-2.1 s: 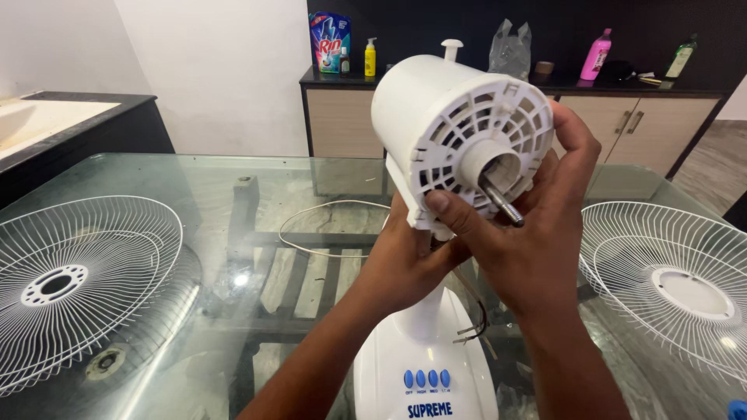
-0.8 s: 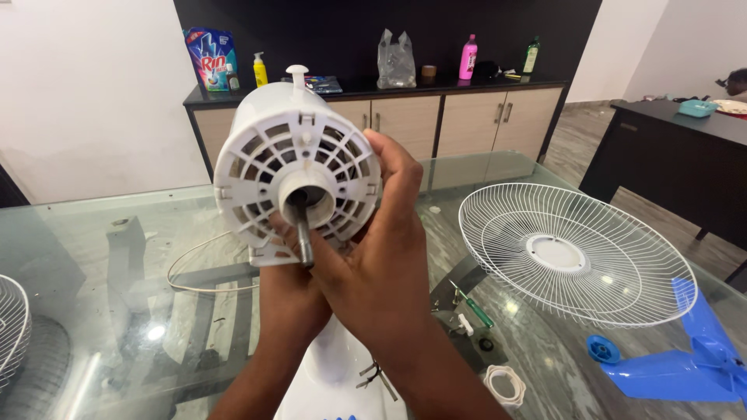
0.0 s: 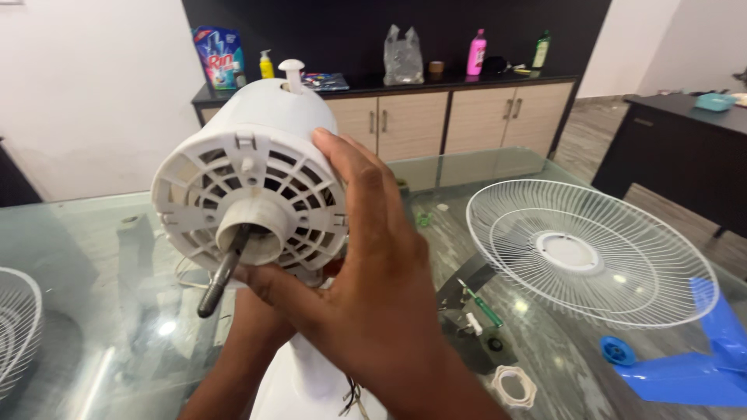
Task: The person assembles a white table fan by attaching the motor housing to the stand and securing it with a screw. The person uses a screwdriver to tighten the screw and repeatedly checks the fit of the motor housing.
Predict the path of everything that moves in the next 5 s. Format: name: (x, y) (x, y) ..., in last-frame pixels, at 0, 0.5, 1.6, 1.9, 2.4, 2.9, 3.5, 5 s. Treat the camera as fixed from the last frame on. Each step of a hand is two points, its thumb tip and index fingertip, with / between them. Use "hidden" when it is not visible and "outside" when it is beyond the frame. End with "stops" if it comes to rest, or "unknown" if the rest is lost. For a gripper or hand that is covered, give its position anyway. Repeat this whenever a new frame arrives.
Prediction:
white fan motor housing: (259, 187) (220, 187) (219, 214) (208, 245) (210, 255) (236, 250) (245, 245) (229, 243)
white fan stand with blue buttons: (315, 385) (282, 391) (297, 402) (300, 382) (310, 381) (313, 375) (315, 383) (313, 414)
left hand: (337, 264)/(327, 226) (294, 285)/(293, 253) (273, 293)/(295, 271) (277, 266)/(297, 255) (282, 278)/(302, 258) (292, 292)/(306, 278) (284, 292)/(300, 270) (295, 306)/(310, 287)
right hand: (237, 269)/(331, 138) (340, 198)/(386, 131) (265, 268)/(335, 149) (301, 264)/(334, 194) (312, 258)/(320, 217) (302, 249)/(312, 219) (298, 240)/(324, 198) (300, 356)/(321, 188)

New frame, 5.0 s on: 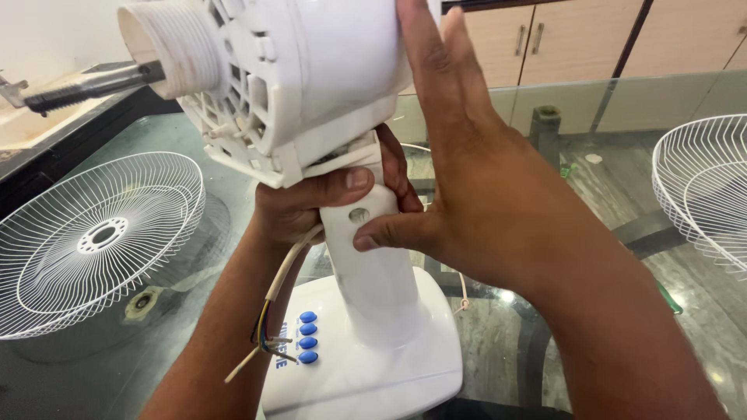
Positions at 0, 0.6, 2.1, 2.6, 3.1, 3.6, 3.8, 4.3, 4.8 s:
white fan motor housing: (292, 76) (265, 70) (244, 69) (238, 74) (222, 80) (207, 64) (218, 58) (213, 63) (277, 86)
white fan stand with blue buttons: (371, 315) (379, 318) (379, 308) (381, 306) (385, 307) (381, 309) (376, 310) (372, 305) (386, 315)
left hand: (366, 178)/(392, 162) (368, 164)/(386, 154) (362, 176)/(378, 127) (370, 181)/(382, 146) (367, 200)/(383, 147) (329, 188)/(370, 136) (347, 181)/(368, 132) (349, 195)/(365, 166) (355, 183)/(379, 165)
right hand: (370, 250)/(424, 6) (363, 232)/(402, 39) (356, 229)/(360, 82) (358, 225)/(369, 126) (358, 234)/(369, 137) (358, 230)/(374, 136) (358, 231)/(372, 140) (354, 233)/(370, 137) (354, 235)/(358, 127)

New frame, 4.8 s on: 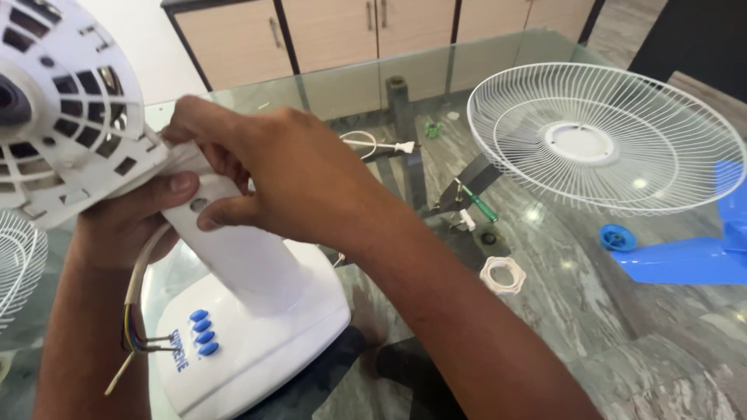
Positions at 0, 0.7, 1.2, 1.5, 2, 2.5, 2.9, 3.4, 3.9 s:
white fan motor housing: (58, 105) (29, 91) outside outside outside outside (8, 144) outside outside
white fan stand with blue buttons: (257, 297) (232, 303) (219, 313) (203, 319) (190, 317) (210, 307) (220, 294) (206, 295) (190, 306)
metal pivot bolt: (458, 194) (458, 194) (458, 194) (441, 188) (435, 190) (353, 208) (296, 213) (162, 221) (100, 223)
left hand: (193, 186)/(216, 163) (183, 192)/(211, 172) (173, 187)/(203, 170) (163, 194)/(189, 167) (157, 192)/(183, 171) (166, 193)/(198, 176) (170, 198)/(209, 178) (171, 195)/(207, 172) (167, 202)/(201, 160)
right hand: (201, 235)/(170, 133) (487, 179)/(484, 190) (472, 187)/(471, 175) (450, 192)/(455, 178) (448, 190)/(450, 180) (392, 192)/(391, 178) (358, 217)/(361, 209) (212, 253)/(217, 230) (200, 250)/(216, 231)

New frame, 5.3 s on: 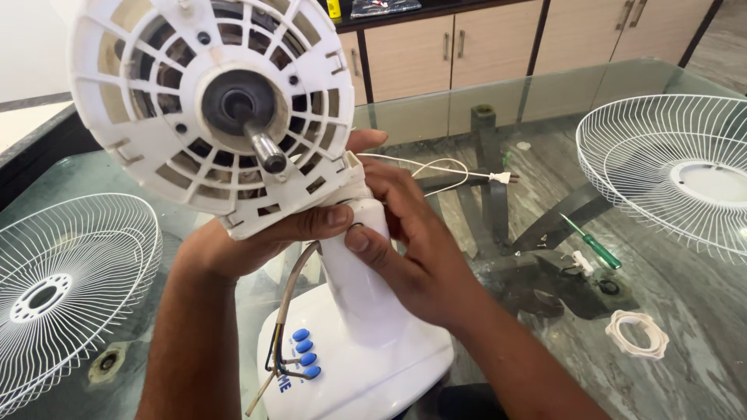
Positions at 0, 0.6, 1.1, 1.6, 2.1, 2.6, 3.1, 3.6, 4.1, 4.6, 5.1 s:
white fan motor housing: (216, 105) (208, 109) (209, 108) (176, 113) (178, 125) (200, 145) (185, 198) (183, 223) (149, 221) (121, 209) (132, 201)
white fan stand with blue buttons: (362, 321) (361, 324) (356, 333) (332, 357) (343, 358) (352, 355) (344, 364) (343, 379) (330, 369) (321, 367) (331, 357)
metal pivot bolt: (356, 228) (357, 228) (350, 229) (341, 229) hidden hidden hidden hidden hidden hidden hidden
left hand: (346, 220)/(363, 142) (355, 225)/(385, 161) (355, 223)/(384, 165) (332, 223)/(366, 196) (331, 226)/(358, 202) (329, 196)/(355, 181) (325, 203)/(341, 186) (313, 204)/(335, 187) (306, 205)/(326, 177) (273, 202)/(310, 151) (287, 221)/(293, 179)
right hand: (353, 236)/(346, 184) (360, 234)/(352, 186) (365, 229)/(349, 187) (331, 274)/(354, 227) (324, 276)/(340, 227) (319, 283)/(346, 211) (312, 288)/(342, 232) (308, 295)/(338, 236) (297, 302)/(327, 233) (295, 305)/(329, 222) (312, 298)/(378, 203)

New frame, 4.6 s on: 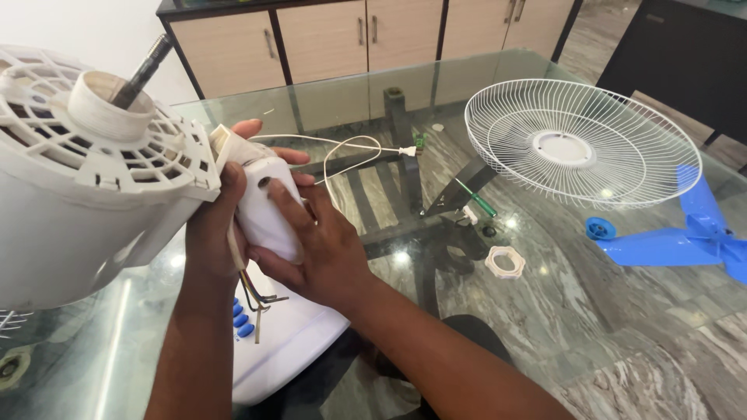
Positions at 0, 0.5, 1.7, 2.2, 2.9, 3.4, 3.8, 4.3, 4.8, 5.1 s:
white fan motor housing: (93, 175) (87, 174) (66, 158) (46, 129) (137, 15) (170, 46) (162, 52) (115, 23) (123, 22) (116, 18)
white fan stand with blue buttons: (280, 297) (286, 298) (283, 278) (288, 281) (293, 283) (302, 275) (301, 280) (292, 280) (293, 268) (287, 264)
screw with white wing knob: (468, 216) (468, 216) (468, 216) (468, 216) (468, 216) (468, 216) (477, 214) (468, 200) (343, 139) (304, 210)
left hand: (232, 166)/(257, 127) (239, 188)/(239, 153) (89, 285)/(161, 116) (120, 210)/(155, 91) (249, 100)/(248, 62) (230, 101)/(235, 69) (208, 96)/(236, 73) (215, 92)/(217, 63) (215, 97)/(235, 75) (208, 91)/(236, 72)
right hand: (252, 258)/(278, 183) (265, 254)/(316, 171) (270, 251)/(311, 168) (269, 252)/(310, 170) (273, 250)/(309, 170) (395, 197)/(395, 175) (478, 218)/(484, 208) (467, 207)/(471, 199) (344, 162)/(359, 142) (313, 227)/(321, 201)

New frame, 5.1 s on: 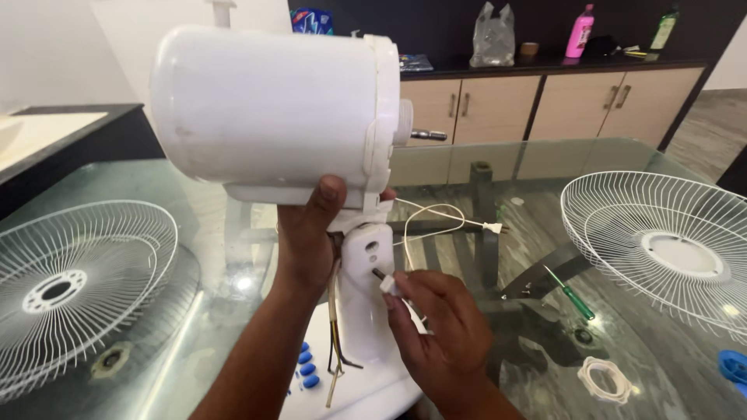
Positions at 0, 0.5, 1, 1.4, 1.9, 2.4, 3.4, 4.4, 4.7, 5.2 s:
white fan motor housing: (278, 117) (284, 127) (274, 123) (281, 123) (286, 118) (237, 111) (261, 127) (296, 122) (283, 153) (296, 160)
white fan stand with blue buttons: (364, 333) (367, 342) (365, 341) (358, 335) (360, 339) (350, 337) (353, 329) (354, 321) (354, 329) (362, 317)
screw with white wing knob: (388, 282) (395, 275) (418, 267) (418, 270) (387, 289) (382, 295) (395, 291) (395, 294) hidden hidden
left hand: (331, 176)/(350, 155) (358, 179)/(347, 165) (324, 178)/(350, 161) (286, 175)/(357, 149) (311, 179)/(353, 158) (284, 173)/(311, 138) (271, 201)/(336, 146) (228, 148)/(258, 114) (176, 128)/(249, 122) (307, 198)/(231, 126)
right hand: (390, 297)/(403, 275) (394, 286)/(410, 271) (415, 277)/(436, 242) (420, 280)/(434, 243) (383, 289)/(391, 271) (375, 297)/(391, 265) (376, 289)/(390, 253) (371, 296)/(390, 256) (348, 305)/(394, 248) (344, 298)/(389, 256)

